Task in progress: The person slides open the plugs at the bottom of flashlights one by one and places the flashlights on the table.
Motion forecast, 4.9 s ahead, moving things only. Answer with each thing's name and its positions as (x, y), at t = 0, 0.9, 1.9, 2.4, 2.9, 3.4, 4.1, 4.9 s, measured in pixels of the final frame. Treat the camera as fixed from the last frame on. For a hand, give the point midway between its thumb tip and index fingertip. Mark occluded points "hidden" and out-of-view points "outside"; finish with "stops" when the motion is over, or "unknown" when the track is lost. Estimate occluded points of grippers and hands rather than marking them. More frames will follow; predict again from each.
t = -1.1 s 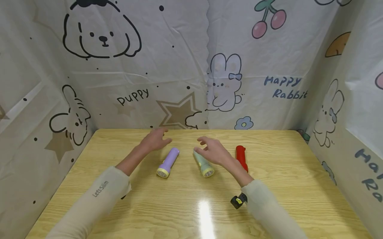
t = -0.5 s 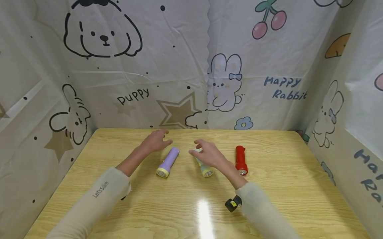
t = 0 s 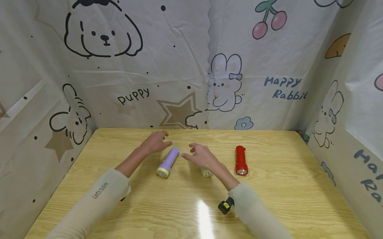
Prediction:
left hand: (167, 138) (167, 144) (169, 148) (168, 148) (168, 149) (169, 150) (166, 153) (169, 147)
right hand: (182, 148) (177, 152) (173, 156) (170, 159) (169, 160) (168, 161) (166, 160) (167, 153)

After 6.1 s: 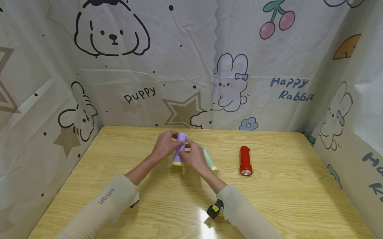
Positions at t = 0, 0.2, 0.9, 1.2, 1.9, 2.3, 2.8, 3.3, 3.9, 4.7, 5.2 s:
purple flashlight with yellow rim: (180, 149) (181, 149) (182, 146) (183, 145) (185, 142) stops
left hand: (178, 137) (178, 137) (179, 134) (180, 133) (182, 131) (182, 131) (183, 131) (183, 132) stops
right hand: (178, 144) (179, 143) (180, 140) (181, 139) stops

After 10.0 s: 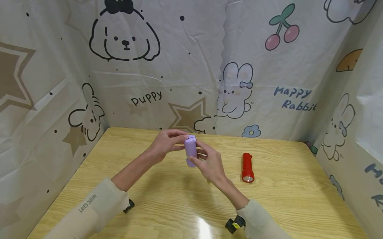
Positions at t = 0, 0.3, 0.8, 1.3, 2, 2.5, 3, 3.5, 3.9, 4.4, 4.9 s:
purple flashlight with yellow rim: (191, 151) (191, 151) (191, 151) (190, 151) (190, 152) (190, 152) (189, 152) (191, 153) (189, 154) (189, 157) (189, 159)

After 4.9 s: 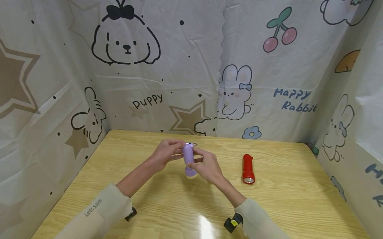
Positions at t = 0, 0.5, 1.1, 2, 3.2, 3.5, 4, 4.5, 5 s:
purple flashlight with yellow rim: (189, 160) (188, 162) (187, 164) (185, 166) stops
left hand: (181, 143) (182, 145) (181, 146) (180, 149) stops

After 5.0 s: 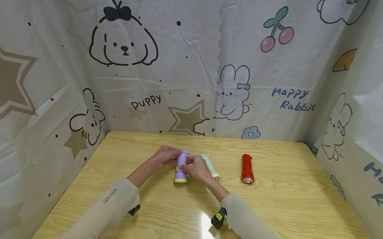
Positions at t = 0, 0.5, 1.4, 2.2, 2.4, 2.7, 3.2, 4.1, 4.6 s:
right hand: (178, 161) (178, 160) (177, 161) (177, 162) (178, 161) (178, 161) (178, 161) (183, 155) (190, 152)

